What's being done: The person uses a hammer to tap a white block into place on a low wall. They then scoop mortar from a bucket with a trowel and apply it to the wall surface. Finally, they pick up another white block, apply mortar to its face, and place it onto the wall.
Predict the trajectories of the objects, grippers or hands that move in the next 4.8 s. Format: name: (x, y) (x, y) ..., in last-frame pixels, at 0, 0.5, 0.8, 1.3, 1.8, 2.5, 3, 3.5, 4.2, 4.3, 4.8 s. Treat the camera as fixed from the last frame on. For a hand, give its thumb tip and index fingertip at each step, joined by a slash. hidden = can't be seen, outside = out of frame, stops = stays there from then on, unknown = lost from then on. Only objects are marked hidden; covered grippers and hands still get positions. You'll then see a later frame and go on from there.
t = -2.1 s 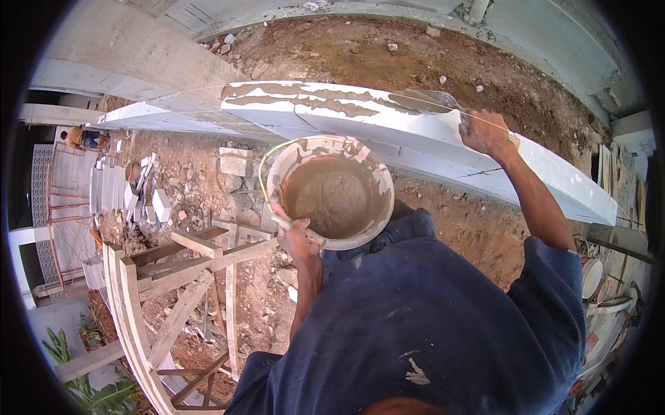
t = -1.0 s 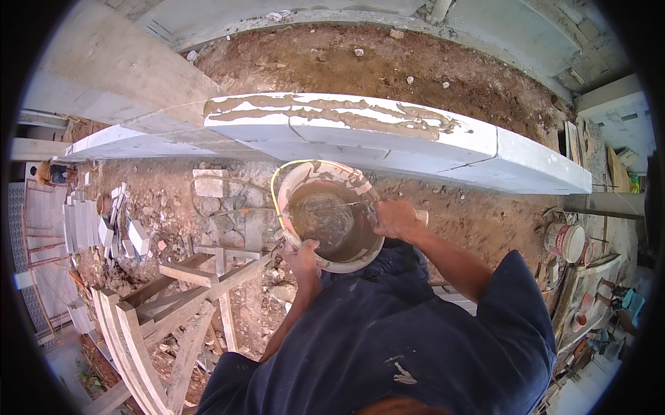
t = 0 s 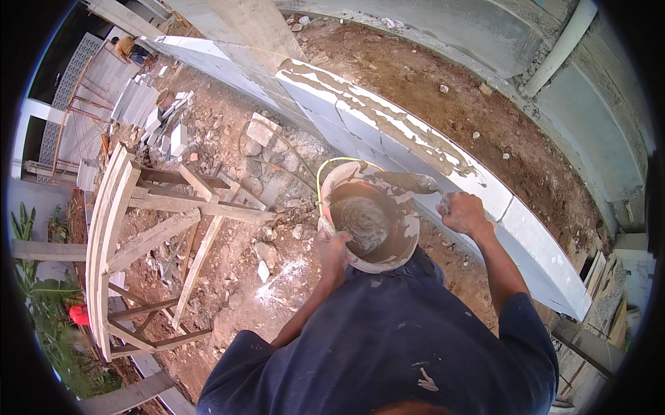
pink mortar bucket with yellow handle: (369, 218) (409, 233) (409, 245) (389, 240) (356, 229) (390, 233) (400, 246) (407, 259) (417, 256) (424, 257) (407, 253)
steel trowel with wooden handle: (421, 187) (431, 237) (490, 194) (511, 223) (429, 217) (398, 255) (491, 223) (550, 259) (435, 247) (429, 250) (502, 189)
left hand: (345, 234)/(344, 223) (387, 260)/(382, 245) (383, 268)/(380, 256) (359, 260)/(355, 250) (326, 246)/(322, 231) (364, 255)/(364, 246) (371, 264)/(367, 252) (381, 282)/(371, 269) (390, 268)/(392, 253) (398, 274)/(401, 257) (382, 271)/(381, 257)
right hand: (440, 208)/(448, 207) (444, 252)/(453, 254) (501, 217)/(503, 220) (502, 252)/(509, 249) (418, 244)/(428, 237) (405, 283)/(413, 280) (501, 258)/(501, 255) (545, 282)/(550, 280) (436, 272)/(443, 267) (432, 271)/(439, 269) (503, 218)/(511, 219)

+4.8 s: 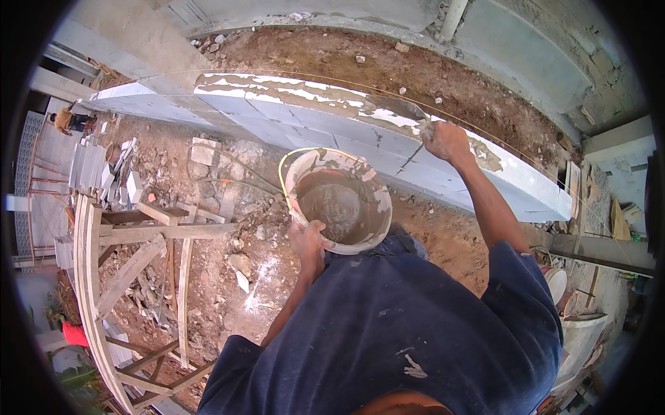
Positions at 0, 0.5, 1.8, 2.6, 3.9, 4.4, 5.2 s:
pink mortar bucket with yellow handle: (338, 201) (352, 214) (408, 222) (387, 221) (382, 207) (391, 210) (410, 217)
steel trowel with wooden handle: (410, 113) (479, 158) (459, 196) (513, 191) (509, 174) (419, 188) (449, 221)
left hand: (318, 225)/(314, 213) (329, 237)/(324, 229) (386, 247)/(382, 236) (357, 247)/(353, 236) (356, 224)/(353, 207) (377, 229)/(378, 213) (388, 240)/(382, 220)
right hand: (422, 138)/(433, 138) (489, 179)/(494, 180) (480, 208)/(478, 214) (504, 214)/(512, 207) (512, 202)/(518, 203) (439, 213)/(445, 210) (469, 248)/(467, 242)

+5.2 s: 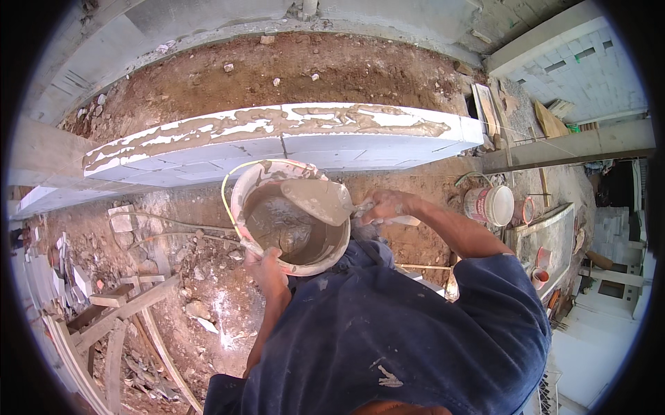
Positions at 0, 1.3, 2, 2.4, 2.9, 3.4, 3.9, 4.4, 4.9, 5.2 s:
pink mortar bucket with yellow handle: (290, 217) (354, 207) (368, 200) (359, 204) (359, 208) (367, 201) (392, 194) (383, 193) (373, 197) (374, 199)
steel trowel with wooden handle: (332, 203) (412, 177) (388, 189) (418, 136) (484, 127) (452, 172) (384, 173) (406, 182) (483, 126) (479, 126)
left hand: (276, 248)/(264, 231) (345, 241)/(333, 231) (369, 231)/(359, 226) (354, 238)/(342, 231) (354, 242)/(339, 233) (357, 235)/(344, 222) (387, 227)/(378, 217) (378, 229)/(369, 220) (365, 232)/(354, 221) (366, 234)/(354, 223)
right hand: (364, 222)/(364, 215) (420, 201)/(422, 186) (415, 193)/(411, 185) (444, 150)/(440, 142) (496, 146)/(498, 140) (452, 194)/(458, 184) (402, 192)/(402, 185) (433, 188)/(432, 181) (500, 143)/(502, 139) (494, 144)/(497, 142)

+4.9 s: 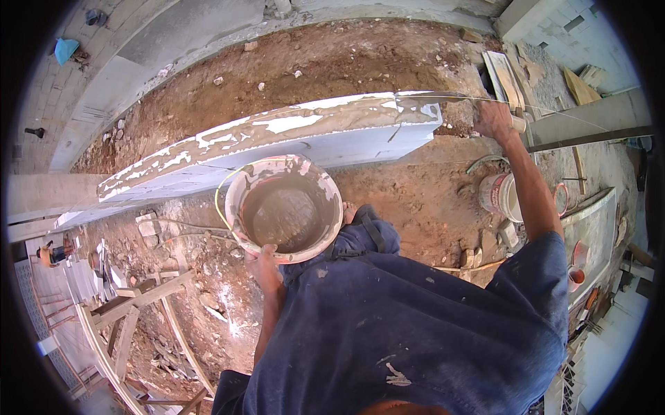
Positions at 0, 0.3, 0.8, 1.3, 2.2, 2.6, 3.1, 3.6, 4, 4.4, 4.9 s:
pink mortar bucket with yellow handle: (284, 210) (285, 211) (281, 213) (280, 212) (256, 232) (225, 239) (185, 255) (176, 267) (155, 267) (146, 263) (137, 256)
steel trowel with wooden handle: (447, 98) (443, 99) (431, 129) (356, 185) (321, 111) (256, 190) (218, 214) (148, 161) (121, 187) (111, 187) (156, 246)
left hand: (270, 247)/(261, 236) (270, 249)/(261, 238) (265, 252)/(256, 240) (274, 249)/(266, 244) (265, 264)/(251, 263) (234, 253)/(213, 248) (198, 270)/(181, 270) (186, 282)/(185, 282) (166, 283)/(168, 284) (156, 279)/(157, 281) (146, 268)/(146, 269)
right hand: (476, 118)/(481, 113) (470, 120)/(476, 117) (429, 157)/(438, 156) (368, 206)/(373, 198) (353, 125)/(359, 111) (282, 193)/(285, 184) (236, 215)/(242, 209) (160, 165)/(167, 155) (130, 190)/(134, 182) (124, 196)/(130, 191) (154, 237)/(160, 233)

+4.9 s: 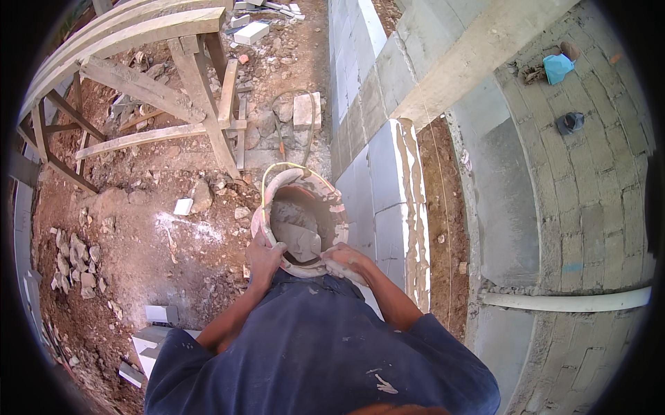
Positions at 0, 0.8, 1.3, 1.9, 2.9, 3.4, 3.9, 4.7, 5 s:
pink mortar bucket with yellow handle: (301, 222) (288, 193) (293, 196) (277, 221) (170, 280) (157, 264) (168, 265) stops
steel trowel with wooden handle: (308, 246) (411, 148) (423, 152) (308, 224) (185, 266) (166, 252) (172, 250) stops
left hand: (282, 247)/(277, 232) (267, 216)/(260, 203) (277, 215)/(269, 204) (262, 249)/(249, 241) (170, 306)/(171, 306) (151, 280)/(155, 280) (173, 285)/(175, 291) (226, 383)/(227, 383) (222, 390)/(225, 389)
right hand: (324, 254)/(327, 261) (406, 165)/(409, 168) (415, 168)/(422, 173) (340, 215)/(340, 203) (355, 308)/(356, 308) (293, 342)/(298, 345) (288, 332)/(296, 335) (211, 297)/(216, 290) (162, 351)/(161, 330)

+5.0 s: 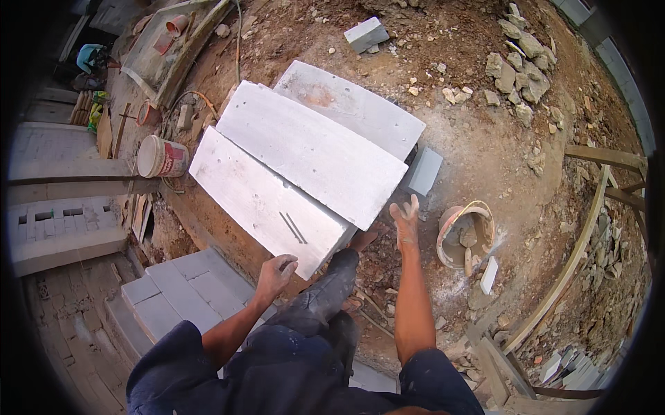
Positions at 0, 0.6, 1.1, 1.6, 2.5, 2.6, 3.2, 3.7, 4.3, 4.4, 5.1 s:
pink mortar bucket with yellow handle: (464, 237) (464, 237) (464, 237) (464, 237) (464, 237) (464, 237) (464, 237) (464, 237) (464, 237) (464, 237) (460, 253)
steel trowel with wooden handle: (468, 247) (468, 247) (468, 247) (468, 247) (468, 247) (468, 247) (468, 247) (468, 247) (463, 242) (461, 239) (462, 265)
large white concrete block: (310, 153) (312, 152) (354, 185) (397, 267) (369, 341) (373, 328) (392, 302) stops
left hand: (294, 265)/(294, 261) (330, 263)/(328, 259) (319, 238)/(323, 250) (358, 267)/(371, 263) (379, 321)/(365, 316) (386, 302)/(375, 301) (383, 341)/(398, 325) (378, 339)/(397, 320) (440, 250)/(432, 230) (450, 233)/(442, 213) (461, 239)/(460, 235)
right hand: (394, 207)/(414, 198) (380, 181)/(400, 170) (428, 227)/(444, 209) (445, 360)/(465, 338) (374, 399)/(364, 389) (385, 381)/(372, 371) (395, 354)/(380, 355) (442, 293)/(441, 296) (458, 252)/(464, 259) (456, 248)/(460, 254) (450, 275)/(454, 280)

